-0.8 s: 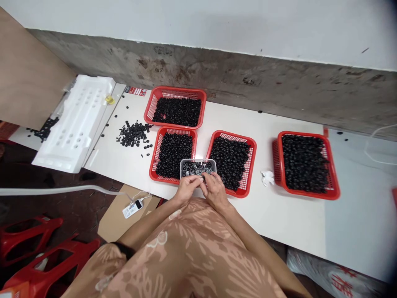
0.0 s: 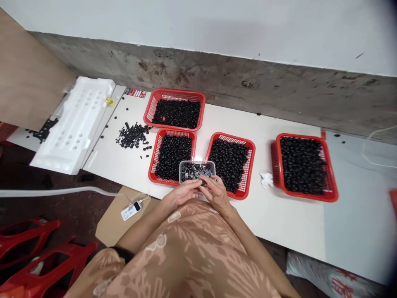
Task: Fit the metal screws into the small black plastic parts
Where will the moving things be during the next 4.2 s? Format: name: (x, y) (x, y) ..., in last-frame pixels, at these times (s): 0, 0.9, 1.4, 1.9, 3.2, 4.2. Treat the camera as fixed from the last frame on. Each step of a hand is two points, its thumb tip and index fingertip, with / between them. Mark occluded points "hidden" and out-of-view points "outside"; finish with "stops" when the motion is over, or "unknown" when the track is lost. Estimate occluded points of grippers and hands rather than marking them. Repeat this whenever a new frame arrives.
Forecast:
left hand: (201, 183)/(204, 182) (204, 185)/(206, 185) (204, 187)/(206, 188) (184, 172)/(184, 170) stops
right hand: (201, 186)/(199, 177) (201, 186)/(200, 177) (202, 188)/(199, 180) (216, 163)/(216, 158) (192, 175)/(191, 177) (192, 174)/(192, 176)

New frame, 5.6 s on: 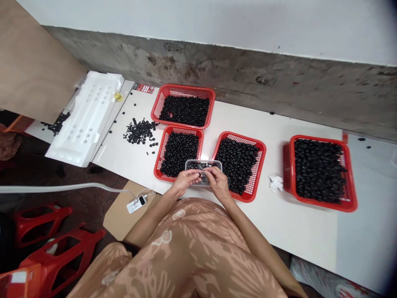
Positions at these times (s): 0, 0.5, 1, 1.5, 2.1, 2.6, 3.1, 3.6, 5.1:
small black plastic part: (200, 174) (199, 174) (199, 176) (194, 180) (194, 181) (195, 177) (199, 175) (199, 178) (204, 178)
left hand: (201, 175)/(202, 173) (197, 173)/(195, 171) (198, 179)/(199, 172) (192, 182)/(193, 179) (194, 180)/(195, 179) (195, 175)/(196, 175) (198, 174)/(199, 175) (198, 177)/(200, 177) (203, 177)/(204, 177)
right hand: (207, 171)/(203, 172) (206, 174)/(202, 173) (201, 178)/(201, 177) (207, 169)/(206, 172) (204, 168)/(201, 169) (200, 172)/(198, 170) (202, 175)/(199, 172) (201, 178)/(197, 175) (202, 180)/(201, 172)

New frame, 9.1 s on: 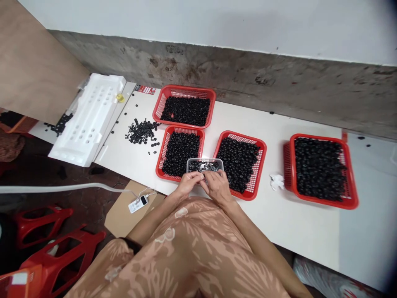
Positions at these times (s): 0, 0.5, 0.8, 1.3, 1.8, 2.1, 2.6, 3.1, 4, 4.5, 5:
small black plastic part: hidden hidden hidden hidden hidden hidden hidden (201, 172) (202, 170) (198, 177) (193, 175)
left hand: (204, 176)/(205, 179) (204, 183)/(204, 188) (204, 181)/(204, 187) (196, 168)/(197, 169) (199, 166)/(199, 167) (198, 166)/(200, 166) (199, 169)/(200, 167) (203, 175)/(205, 170) (202, 173)/(201, 163) (197, 176)/(198, 174) (193, 172)/(195, 171)
right hand: (202, 179)/(203, 176) (200, 186)/(200, 184) (202, 185)/(202, 184) (221, 175)/(218, 178) (220, 179)/(216, 181) (219, 179)/(216, 182) (220, 180)/(217, 182) (204, 172)/(202, 171) (208, 174)/(204, 167) (202, 179)/(197, 173) (207, 165)/(206, 166)

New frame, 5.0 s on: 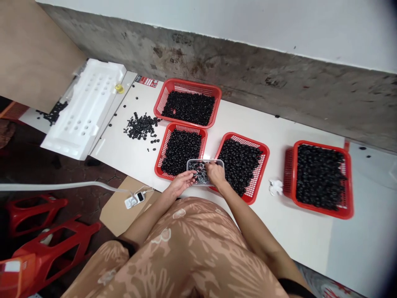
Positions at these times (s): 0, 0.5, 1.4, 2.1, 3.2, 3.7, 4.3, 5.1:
small black plastic part: (194, 177) (195, 176) (202, 180) (206, 179) (206, 181) (206, 184) (204, 189) hidden
left hand: (193, 174)/(196, 173) (194, 174)/(195, 173) (201, 182)/(203, 180) (206, 184)/(204, 178) (209, 182)/(208, 182) (207, 186)/(207, 190) (205, 191)/(204, 198) (199, 164)/(198, 165)
right hand: (208, 166)/(206, 168) (204, 167)/(206, 168) (210, 180)/(205, 178) (209, 182)/(205, 178) (205, 184)/(204, 176) (206, 187)/(205, 180) (202, 191)/(204, 192) (221, 181)/(217, 183)

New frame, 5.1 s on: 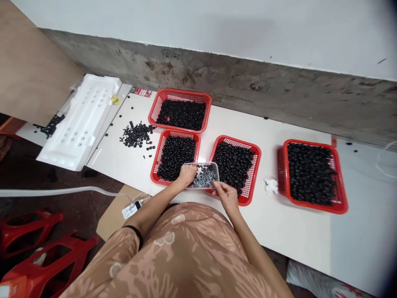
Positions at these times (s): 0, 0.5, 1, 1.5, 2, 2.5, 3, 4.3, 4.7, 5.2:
left hand: (194, 168)/(194, 169) (197, 171)/(196, 170) (198, 181)/(198, 182) (197, 170)/(198, 170) (194, 170)/(195, 168) (196, 169)/(196, 169) (197, 171)/(199, 171) (198, 175)/(199, 172) (204, 179)/(204, 179) (203, 180)/(202, 179)
right hand: (215, 182)/(211, 185) (211, 179)/(208, 180) (201, 178)/(200, 181) (204, 179)/(204, 179) (206, 180)/(205, 179) (207, 179)/(207, 178) (209, 179)/(208, 177) (211, 177)/(214, 169) (207, 179)/(209, 169) (205, 177)/(204, 184)

